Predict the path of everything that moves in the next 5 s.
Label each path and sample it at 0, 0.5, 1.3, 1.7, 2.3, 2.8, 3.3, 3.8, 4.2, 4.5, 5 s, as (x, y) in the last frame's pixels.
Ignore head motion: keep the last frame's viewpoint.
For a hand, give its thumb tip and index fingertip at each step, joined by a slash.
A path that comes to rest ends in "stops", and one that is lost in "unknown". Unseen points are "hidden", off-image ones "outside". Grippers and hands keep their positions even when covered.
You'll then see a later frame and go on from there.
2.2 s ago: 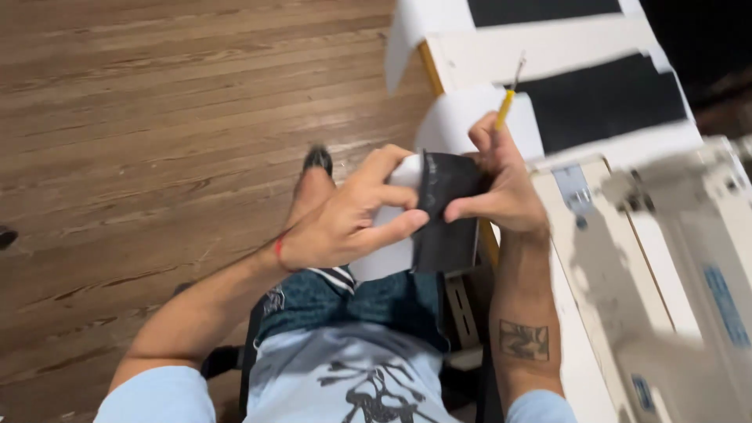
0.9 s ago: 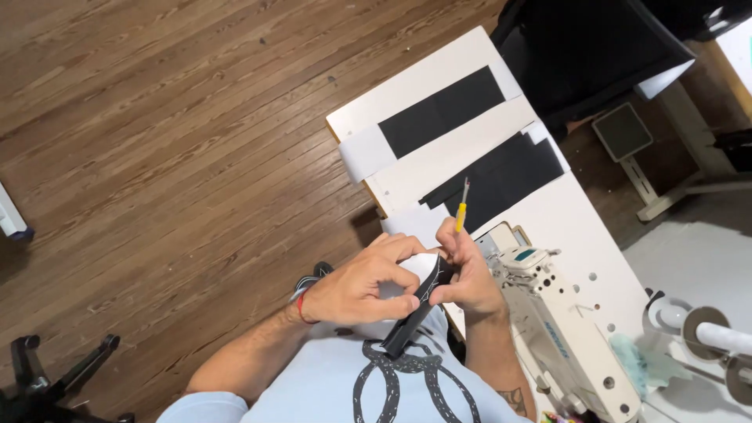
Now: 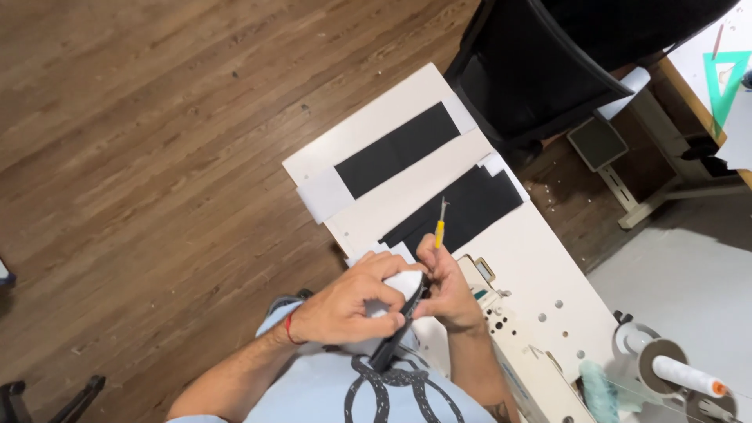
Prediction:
black and white fabric strip: (407, 308) (366, 239) (371, 190) (340, 179) (259, 282) (228, 310) (279, 358) outside outside outside outside
yellow-handled seam ripper: (439, 233) (417, 180) (434, 138) (416, 123) (305, 310) (276, 324) (320, 321) (319, 407) (328, 409) (334, 391) (324, 404)
left hand: (405, 318)/(392, 325) (370, 237)/(363, 246) (374, 183)/(353, 197) (336, 178)/(332, 199) (266, 292)/(267, 289) (239, 320)/(249, 320) (279, 371)/(278, 367) outside outside outside outside
right hand: (414, 312)/(433, 267) (379, 245)/(403, 212) (387, 189)/(417, 170) (381, 151)/(401, 149) (301, 317)/(334, 329) (270, 334)/(298, 334) (314, 337)/(322, 336) outside/(323, 406) outside/(337, 417) outside/(343, 404) outside/(321, 406)

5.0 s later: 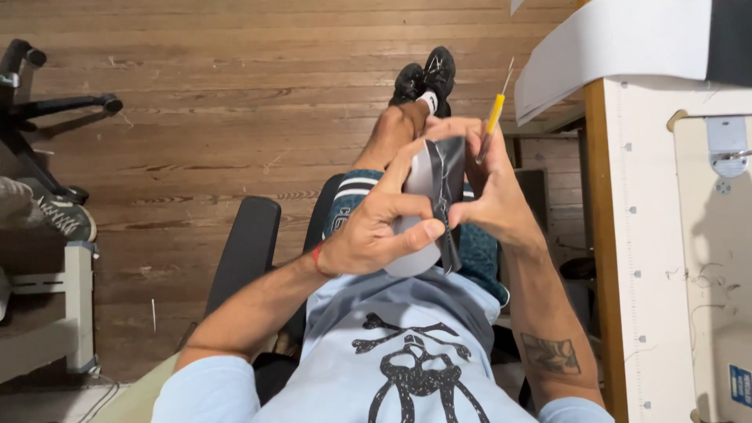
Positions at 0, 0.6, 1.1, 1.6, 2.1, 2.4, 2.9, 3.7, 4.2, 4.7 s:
black and white fabric strip: (437, 197) (429, 198) (432, 186) (441, 188) (422, 196) (424, 196) (420, 189) (426, 175) (405, 179) (390, 184)
yellow-handled seam ripper: (495, 113) (486, 258) (473, 257) (474, 236) (521, 252) (499, 234) (508, 213) (493, 301) (527, 266) (514, 243)
left hand: (435, 230)/(428, 236) (441, 209)/(433, 215) (447, 207)/(444, 214) (453, 213)/(442, 216) (433, 209)/(417, 228) (430, 200)/(415, 223) (416, 192)/(417, 216) (430, 209)/(405, 248) (426, 220)/(424, 249) (431, 219)/(437, 246)
right hand: (444, 230)/(457, 142) (486, 270)/(511, 299) (473, 264)/(500, 298) (473, 252)/(475, 270) (467, 238)/(516, 268) (440, 244)/(489, 259) (442, 237)/(500, 226) (429, 216)/(472, 261) (422, 222)/(462, 250) (518, 253)/(507, 272)

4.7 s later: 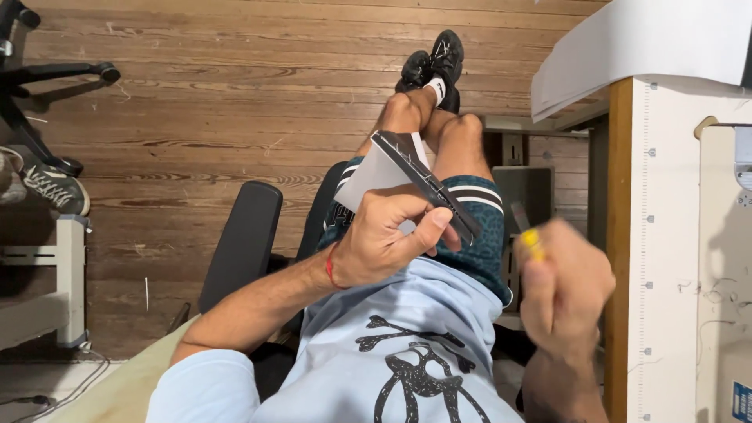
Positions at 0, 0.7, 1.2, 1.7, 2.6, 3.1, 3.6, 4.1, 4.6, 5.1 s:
black and white fabric strip: (405, 174) (408, 177) (410, 182) (413, 173) (418, 168) (428, 177) (419, 175) (402, 172) (405, 180) (406, 180)
yellow-handled seam ripper: (532, 244) (483, 257) (518, 239) (538, 278) (464, 264) (520, 277) (557, 238) (537, 221) (479, 262) (472, 256)
left hand: (448, 214)/(450, 242) (454, 223)/(455, 247) (454, 225)/(448, 252) (436, 215)/(423, 247) (450, 233)/(421, 234) (437, 230)/(419, 250) (437, 233)/(438, 258) (443, 223)/(446, 243) (447, 229)/(445, 243) (450, 234)/(448, 246)
right hand: (538, 255)/(521, 274) (484, 270)/(509, 290) (520, 259)/(498, 271) (464, 231)/(531, 277) (452, 232)/(465, 246) (454, 228)/(506, 260) (472, 202)/(517, 242) (533, 238)/(516, 251) (483, 267)/(512, 299) (479, 266)/(504, 299)

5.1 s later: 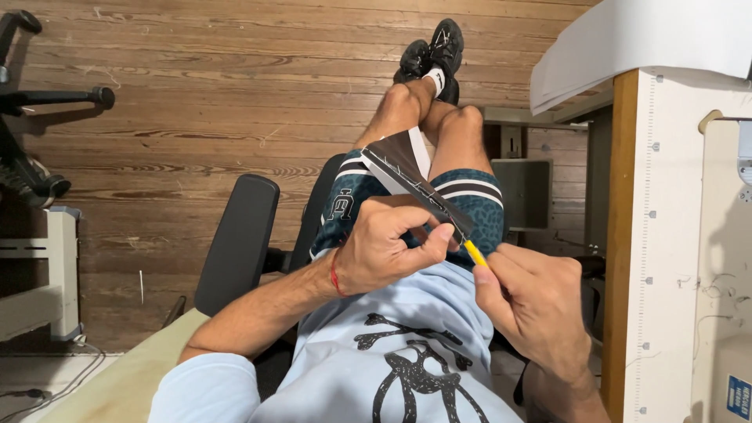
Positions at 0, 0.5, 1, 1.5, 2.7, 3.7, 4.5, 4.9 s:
black and white fabric strip: (408, 174) (408, 175) (453, 189) (515, 252) (492, 211) (467, 224) stops
yellow-handled seam ripper: (475, 253) (527, 235) (614, 193) (717, 196) (619, 260) (618, 208) (546, 274) (514, 275)
left hand: (452, 230)/(450, 242) (455, 230)/(443, 247) (490, 273)/(477, 277) (503, 294)/(550, 193) (479, 204)/(469, 187) (496, 220)/(469, 229) (501, 239)/(506, 234) (502, 238)/(509, 236)
right hand: (481, 263)/(506, 295) (509, 245)/(507, 265) (508, 200)/(562, 217) (557, 253)/(633, 235) (525, 223)/(575, 264) (508, 217)/(570, 229) (553, 288)/(522, 298) (526, 285)/(529, 316)

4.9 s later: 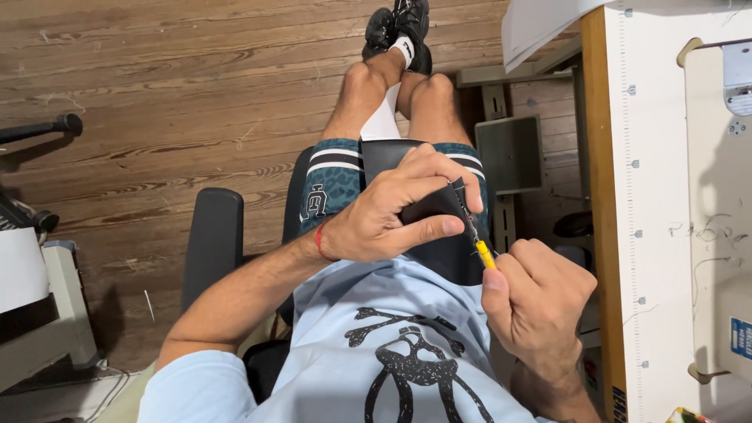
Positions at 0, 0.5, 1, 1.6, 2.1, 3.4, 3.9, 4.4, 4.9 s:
black and white fabric strip: (429, 209) (431, 210) (429, 211) (434, 220) (431, 224) (428, 224) (430, 224) (428, 222) (422, 211)
yellow-handled seam ripper: (485, 255) (479, 244) (481, 239) (571, 208) (550, 170) (486, 264) (481, 264) (484, 260) (505, 271)
left hand: (461, 222)/(472, 216) (465, 226)/(475, 218) (461, 231)/(472, 222) (464, 229)/(467, 225) (456, 228)/(487, 221) (455, 231)/(463, 231) (457, 235)/(465, 234) (459, 239)/(459, 231) (444, 211)/(451, 208)
right hand: (496, 266)/(508, 294) (486, 262)/(492, 283) (498, 257)/(487, 284) (477, 235)/(535, 233) (479, 219)/(521, 208) (495, 275)/(509, 305) (488, 276)/(499, 308) (499, 272)/(492, 305) (517, 284)/(506, 313)

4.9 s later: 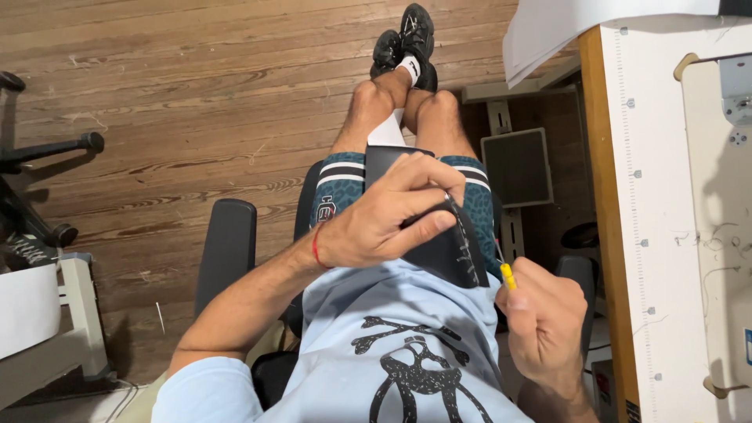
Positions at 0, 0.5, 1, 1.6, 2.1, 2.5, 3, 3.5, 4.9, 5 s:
black and white fabric strip: (425, 217) (433, 226) (429, 228) (419, 218) (426, 224) (428, 228) stops
yellow-handled seam ripper: (508, 276) (484, 269) (478, 258) (482, 256) (582, 210) (547, 181) (516, 281) (489, 287) stops
left hand: (446, 217)/(453, 215) (456, 230)/(466, 235) (459, 232)/(468, 233) (451, 216)/(454, 212) (463, 235)/(466, 230) (453, 228)/(479, 235) (454, 233)/(459, 237) (456, 240)/(466, 238) (459, 246)/(467, 246) (461, 246)/(468, 246)
right hand: (519, 289)/(509, 319) (494, 281)/(505, 312) (486, 273)/(484, 294) (490, 269)/(470, 293) (476, 227)/(539, 229) (477, 225)/(520, 212) (515, 294)/(513, 317) (492, 295)/(513, 316) (488, 302)/(505, 324) (488, 300)/(505, 322)

